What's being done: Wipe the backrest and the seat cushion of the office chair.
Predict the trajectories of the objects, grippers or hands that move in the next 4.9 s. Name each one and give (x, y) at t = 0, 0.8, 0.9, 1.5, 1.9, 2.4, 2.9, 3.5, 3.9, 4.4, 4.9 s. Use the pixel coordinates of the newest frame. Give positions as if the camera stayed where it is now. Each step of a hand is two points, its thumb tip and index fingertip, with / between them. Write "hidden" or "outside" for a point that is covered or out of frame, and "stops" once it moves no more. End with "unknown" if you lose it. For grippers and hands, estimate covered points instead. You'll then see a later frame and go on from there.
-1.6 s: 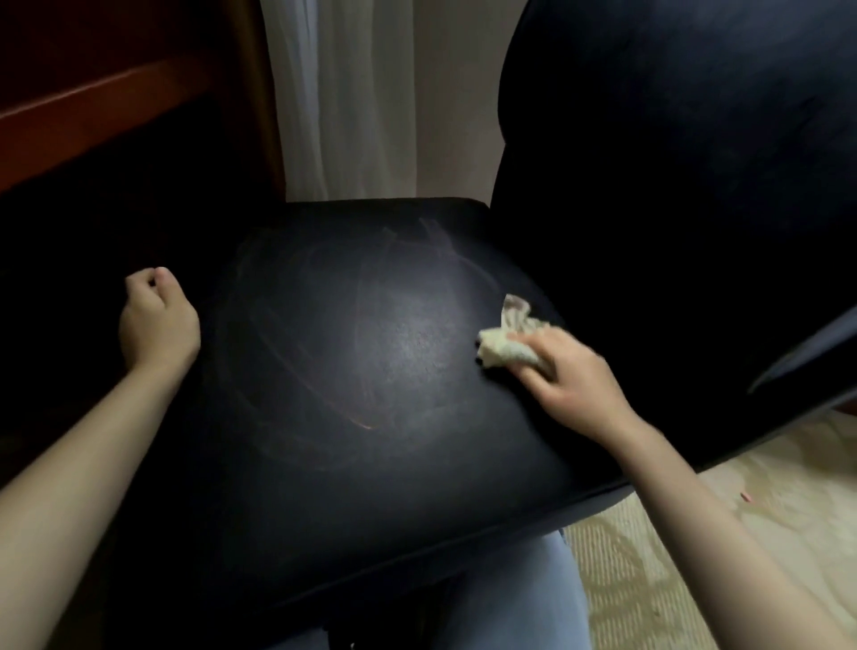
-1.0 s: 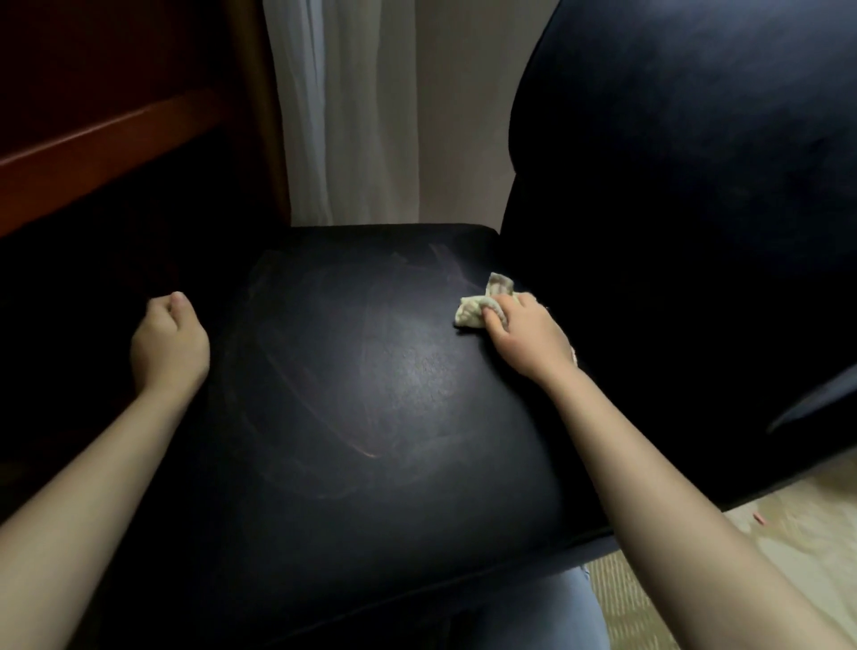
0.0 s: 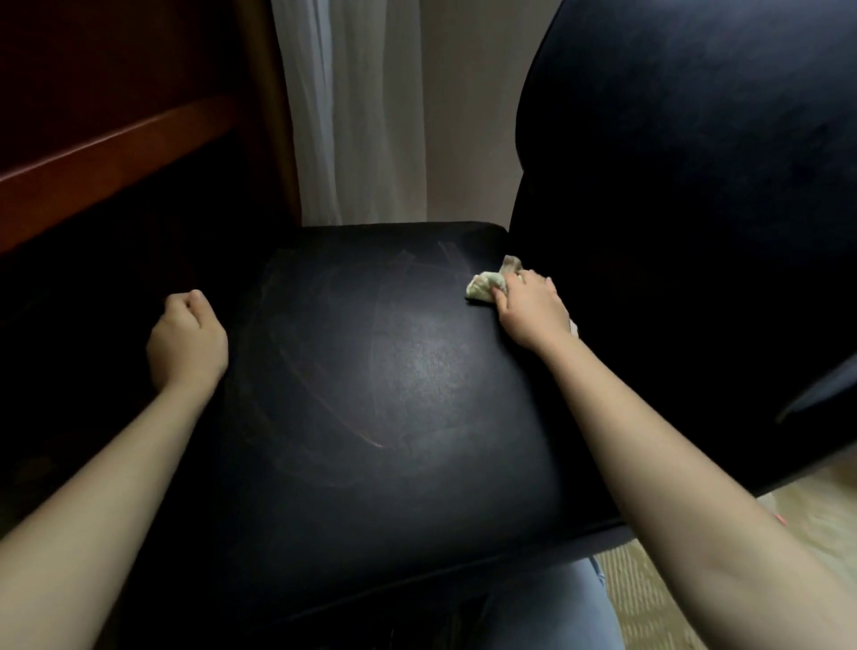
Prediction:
pale green cleaning cloth: (495, 283) (553, 345) (549, 346) (505, 301) (484, 421) (349, 334) (308, 476) (244, 343) (134, 597) (173, 335) (118, 572)
left hand: (191, 291)/(187, 304) (516, 489)/(510, 482) (519, 490)/(521, 476) (517, 483)/(520, 466) (319, 377)/(328, 356) (142, 379)/(119, 367) (133, 380)/(133, 367) (90, 399)/(111, 385) (103, 391)/(130, 387) (75, 447)/(110, 437) (133, 407)/(173, 405)
right hand: (496, 289)/(511, 274) (564, 365)/(569, 345) (554, 363)/(560, 342) (513, 304)/(516, 307) (487, 442)/(470, 425) (349, 347)/(342, 335) (312, 526)/(288, 496) (236, 358)/(245, 341) outside/(107, 637) (170, 333)/(198, 328) (129, 585)/(102, 569)

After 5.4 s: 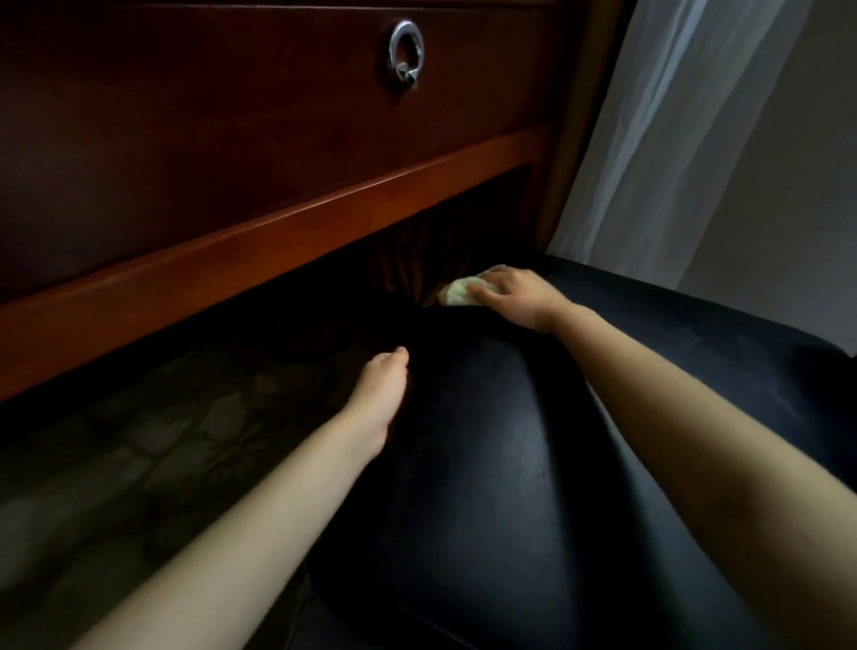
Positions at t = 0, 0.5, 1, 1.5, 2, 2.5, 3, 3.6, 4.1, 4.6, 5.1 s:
pale green cleaning cloth: (465, 291) (451, 377) (521, 303) (541, 339) (573, 449) (621, 288) (633, 365) (711, 437) (707, 313) (694, 383) (764, 384)
left hand: (398, 351)/(406, 356) (393, 322)/(403, 335) (452, 300)/(449, 318) (449, 304)/(445, 322) (487, 287)/(481, 295) (532, 313)/(521, 296) (533, 317)/(521, 301) (639, 368)/(608, 327) (666, 403)/(623, 330) stops
right hand: (469, 287)/(471, 291) (454, 401)/(448, 386) (525, 295)/(524, 309) (542, 323)/(544, 335) (587, 436)/(557, 416) (637, 278)/(640, 283) (642, 358)/(636, 355) (725, 425)/(720, 413) (735, 302)/(727, 309) (705, 376)/(694, 381) (792, 375)/(787, 384)

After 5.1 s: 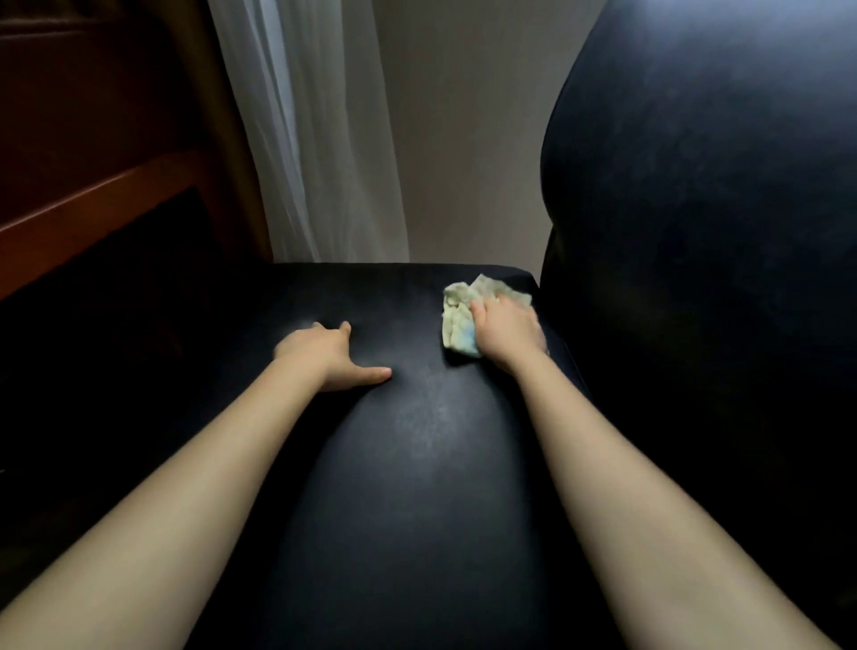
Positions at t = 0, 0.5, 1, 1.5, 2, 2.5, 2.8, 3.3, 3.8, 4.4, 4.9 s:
pale green cleaning cloth: (469, 314) (481, 271) (528, 400) (374, 518) (526, 353) (200, 463) (375, 375) (320, 385) (308, 316) (250, 408) (453, 382)
left hand: (393, 369)/(342, 319) (391, 368)/(344, 314) (391, 368)/(343, 319) (394, 368)/(341, 320) (213, 381)/(194, 366) (76, 385)/(114, 381) (90, 390)/(130, 380) (98, 397)/(139, 387) (100, 403)/(123, 392) (77, 400)/(119, 391) (168, 402)/(164, 394)
right hand: (477, 300)/(485, 305) (497, 254)/(502, 265) (540, 388)/(546, 377) (363, 503)/(359, 458) (538, 344)/(548, 341) (198, 453)/(208, 425) (380, 377)/(384, 360) (318, 379)/(321, 359) (316, 312)/(324, 300) (245, 411)/(253, 387) (462, 369)/(462, 359)

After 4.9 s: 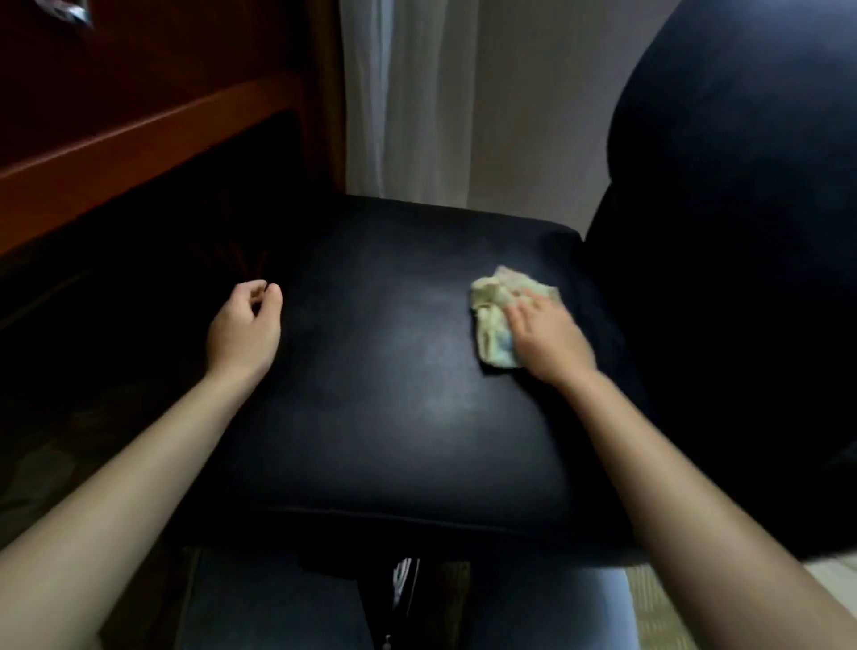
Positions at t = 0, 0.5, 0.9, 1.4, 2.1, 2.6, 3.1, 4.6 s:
pale green cleaning cloth: (503, 314) (536, 323) (519, 449) (609, 463) (522, 320) (519, 420) (223, 478) (545, 513)
left hand: (270, 286)/(262, 282) (280, 297)/(275, 286) (280, 295)/(275, 288) (280, 297)/(272, 288) (267, 297)/(263, 292) (273, 309)/(276, 293) (260, 326)/(276, 314) (264, 331)/(266, 312)
right hand: (517, 300)/(512, 297) (537, 318)/(542, 312) (533, 440)/(513, 406) (623, 465)/(610, 423) (520, 312)/(530, 295) (518, 407)/(520, 404) (192, 495)/(208, 448) (526, 504)/(553, 474)

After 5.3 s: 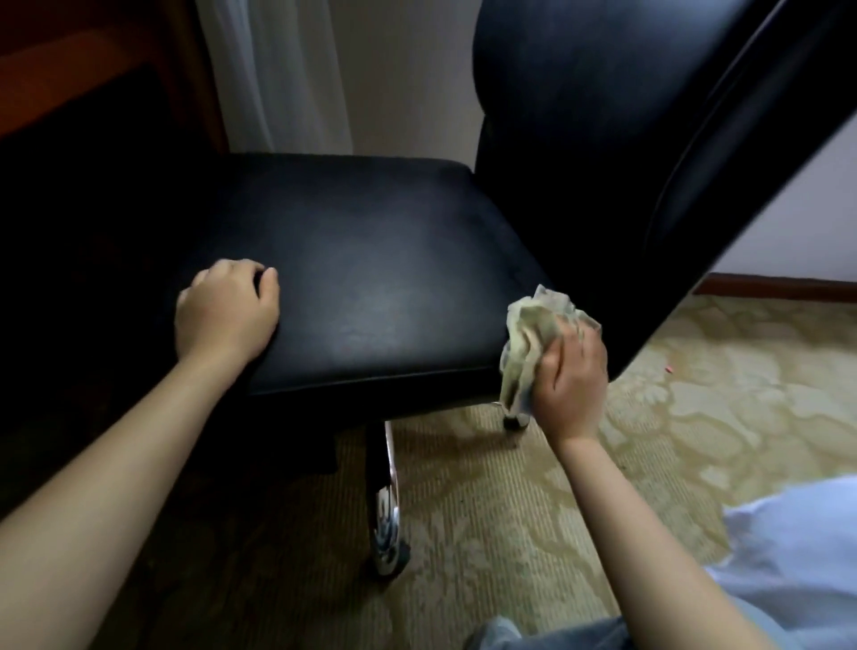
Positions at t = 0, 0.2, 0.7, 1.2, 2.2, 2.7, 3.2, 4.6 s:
pale green cleaning cloth: (540, 342) (541, 333) (285, 342) (494, 336) (732, 254) (790, 195) outside hidden
black office chair: (509, 235) (509, 235) (509, 235) (509, 235) (509, 235) (560, 98) (552, 86) (660, 9)
left hand: (269, 266)/(257, 268) (265, 264)/(260, 272) (173, 233)/(195, 239) (254, 286)/(237, 274) (562, 134)/(464, 86) unknown
right hand: (555, 338)/(554, 322) (561, 322)/(558, 318) (265, 329)/(283, 326) (508, 330)/(509, 340) (707, 248)/(693, 251) unknown

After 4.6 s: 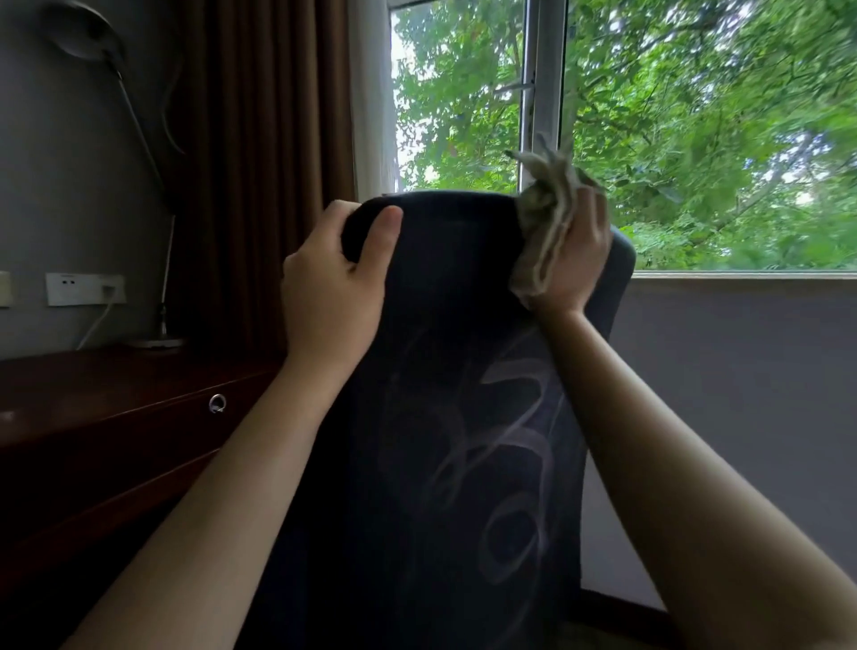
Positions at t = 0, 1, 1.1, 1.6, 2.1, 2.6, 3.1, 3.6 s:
pale green cleaning cloth: (546, 221) (532, 205) (570, 220) (560, 225) (488, 222) (636, 254) (360, 243) (649, 254)
black office chair: (449, 462) (465, 463) (468, 458) (456, 459) (399, 457) (383, 440) (375, 449) (379, 448)
left hand: (390, 204)/(383, 233) (438, 219)/(405, 239) (440, 222)/(407, 238) (405, 224)/(381, 242) (206, 220)/(216, 248) (291, 142)/(279, 198) (255, 150)/(252, 198) (219, 151)/(217, 205)
right hand: (556, 203)/(553, 199) (552, 180)/(534, 196) (581, 196)/(563, 208) (580, 190)/(569, 221) (508, 184)/(503, 197) (630, 242)/(650, 229) (336, 235)/(345, 195) (639, 239)/(659, 232)

